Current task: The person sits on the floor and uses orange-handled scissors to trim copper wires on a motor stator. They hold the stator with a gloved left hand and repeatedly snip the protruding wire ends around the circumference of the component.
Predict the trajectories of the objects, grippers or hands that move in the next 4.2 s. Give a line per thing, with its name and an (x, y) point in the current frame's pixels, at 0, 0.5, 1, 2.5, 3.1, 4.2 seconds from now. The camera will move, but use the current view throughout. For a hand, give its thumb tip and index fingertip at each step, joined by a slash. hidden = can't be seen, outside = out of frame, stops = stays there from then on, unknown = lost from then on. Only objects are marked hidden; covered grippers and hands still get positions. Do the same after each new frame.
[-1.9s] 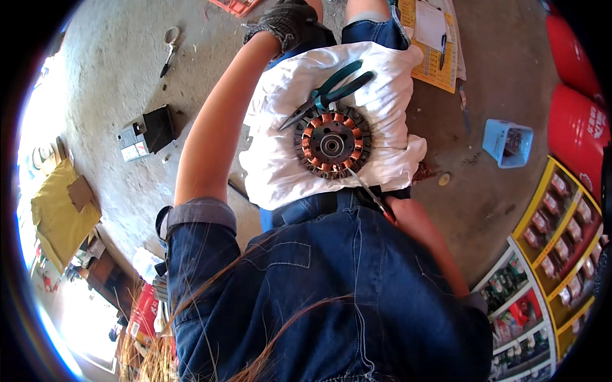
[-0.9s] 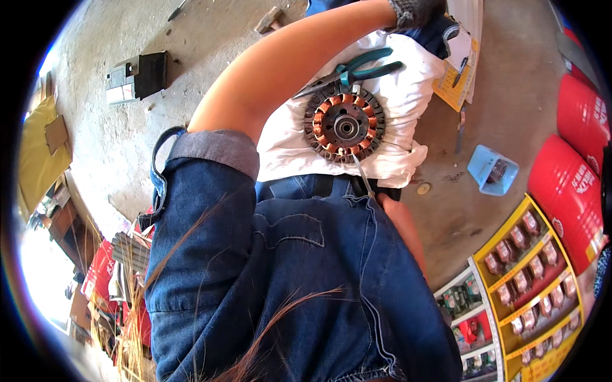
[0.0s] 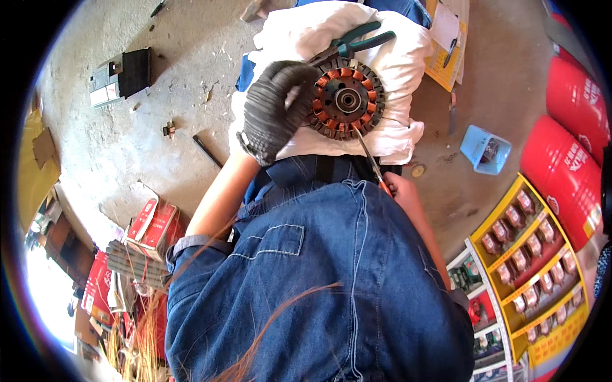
motor stator with copper coils: (345, 98) (359, 98) (352, 102) (338, 104) (358, 53) (355, 48)
orange-handled scissors: (377, 170) (384, 176) (385, 172) (379, 167) (385, 152) (393, 149)
left hand: (319, 92)/(320, 70) (362, 101)/(367, 78) (363, 122)/(362, 96) (339, 133)/(361, 109) (373, 69)/(381, 54) (313, 34)/(318, 19)
right hand: (372, 188)/(382, 187) (374, 193)/(388, 197) (384, 198)/(397, 186) (370, 180)/(390, 177) (372, 168)/(384, 163) (376, 172)/(393, 168)

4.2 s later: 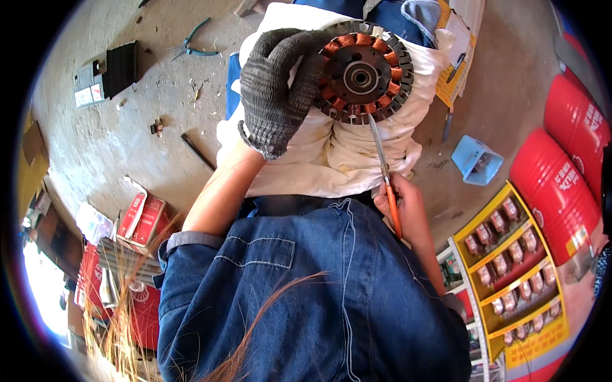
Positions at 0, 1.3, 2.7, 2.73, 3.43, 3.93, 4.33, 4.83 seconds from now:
motor stator with copper coils: (361, 74) (359, 71) (363, 65) (363, 66) (361, 64) (356, 68) (372, 65) (367, 64)
orange-handled scissors: (386, 175) (393, 173) (411, 171) (411, 171) (412, 167) (404, 161) (396, 160) (393, 159)
left hand: (316, 57)/(323, 39) (334, 110)/(344, 116) (335, 87)/(345, 87) (335, 87)/(344, 86) (329, 84)/(350, 88) (335, 90)/(352, 95) (372, 80)/(375, 24) (374, 63)/(387, 26)
right hand: (367, 198)/(385, 191) (377, 189)/(395, 188) (395, 194)/(414, 191) (394, 192)/(413, 191) (391, 186)/(421, 189) (389, 172)/(412, 174) (382, 169)/(406, 175) (384, 162)/(409, 160)

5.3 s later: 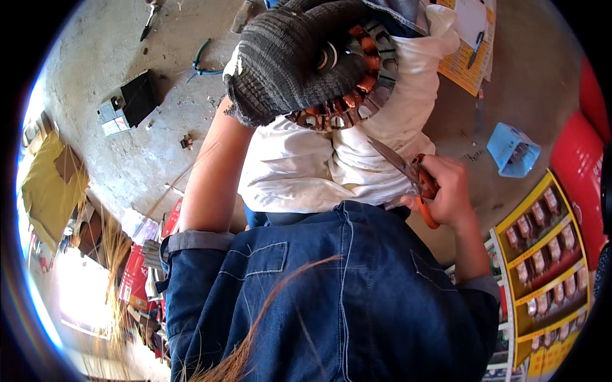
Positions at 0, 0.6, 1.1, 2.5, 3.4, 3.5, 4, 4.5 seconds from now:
motor stator with copper coils: (337, 69) (330, 90) (343, 107) (338, 89) (339, 80) (339, 81) (344, 82) (347, 82)
orange-handled scissors: (411, 176) (438, 156) outside (456, 44) (410, 185) (410, 185) (414, 191) (414, 193)
left hand: (357, 57)/(363, 6) (356, 100)/(348, 14) (347, 121)/(362, 76) (351, 103)/(359, 30) (346, 95)/(350, 17) (346, 91)/(345, 16) (352, 90)/(342, 15) (355, 96)/(344, 14)
right hand: (397, 200)/(428, 181) (409, 170)/(433, 156) (368, 29)/(379, 6) (418, 70)/(441, 57) (389, 212)/(414, 194) (389, 211)/(413, 195) (393, 212)/(417, 212) (393, 214)/(416, 214)

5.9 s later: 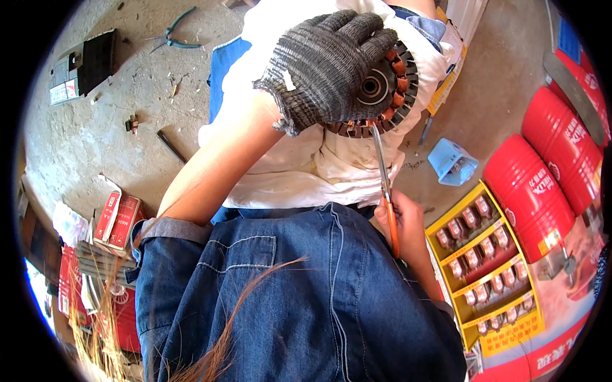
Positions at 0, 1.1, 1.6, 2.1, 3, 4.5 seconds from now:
motor stator with copper coils: hidden (367, 85) (363, 86) (368, 88) (357, 85) (352, 86)
orange-handled scissors: (385, 188) (384, 186) (375, 175) (416, 174) (396, 171) (403, 176)
right hand: (368, 208)/(387, 211) (366, 203)/(385, 208) (360, 182)/(375, 186) (406, 184)/(428, 187) (384, 185)/(408, 184) (393, 199)/(419, 192)

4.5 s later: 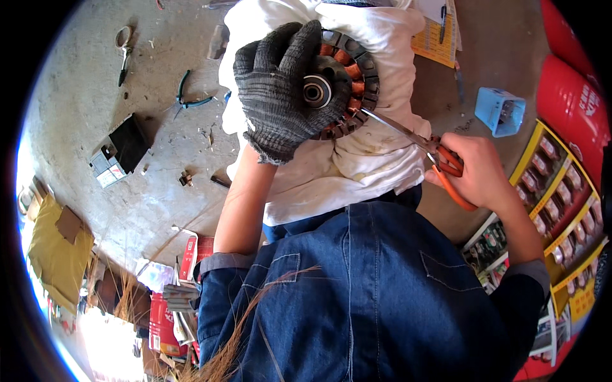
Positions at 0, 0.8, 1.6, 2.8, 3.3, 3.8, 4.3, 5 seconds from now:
orange-handled scissors: (429, 149) (430, 158) (412, 127) (431, 145) (419, 135) (404, 124) (403, 128) (412, 146)
left hand: (347, 88)/(322, 25) (344, 85)/(324, 23) (331, 78)/(319, 23) (348, 82)/(326, 27) (349, 87)/(333, 30) (348, 90)/(339, 35) (341, 78)/(330, 31) (346, 82)/(333, 34)
right hand: (425, 177)/(453, 161) (427, 186)/(466, 179) (411, 122)/(417, 109) (420, 169)/(457, 160) (412, 148)/(433, 137) (398, 139)/(420, 128) (396, 152)/(418, 134) (402, 170)/(433, 161)

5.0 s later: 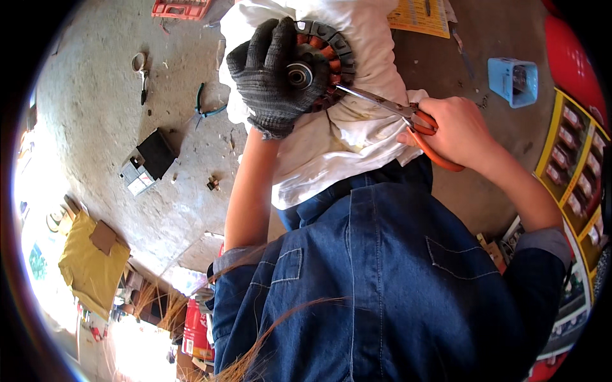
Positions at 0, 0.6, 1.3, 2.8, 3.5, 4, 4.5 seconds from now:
orange-handled scissors: (407, 114) (412, 115) (412, 113) (415, 108) (411, 113) (395, 103) (417, 118)
left hand: (324, 62)/(297, 23) (323, 62)/(296, 23) (325, 64)/(297, 23) (323, 64)/(286, 23) (318, 58)/(292, 22) (318, 64)/(282, 26) (321, 67)/(288, 20)
right hand: (400, 139)/(433, 126) (403, 140)/(437, 129) (402, 140)/(439, 128) (411, 133)/(441, 115) (410, 124)/(435, 117) (399, 113)/(409, 92) (420, 142)/(435, 120)

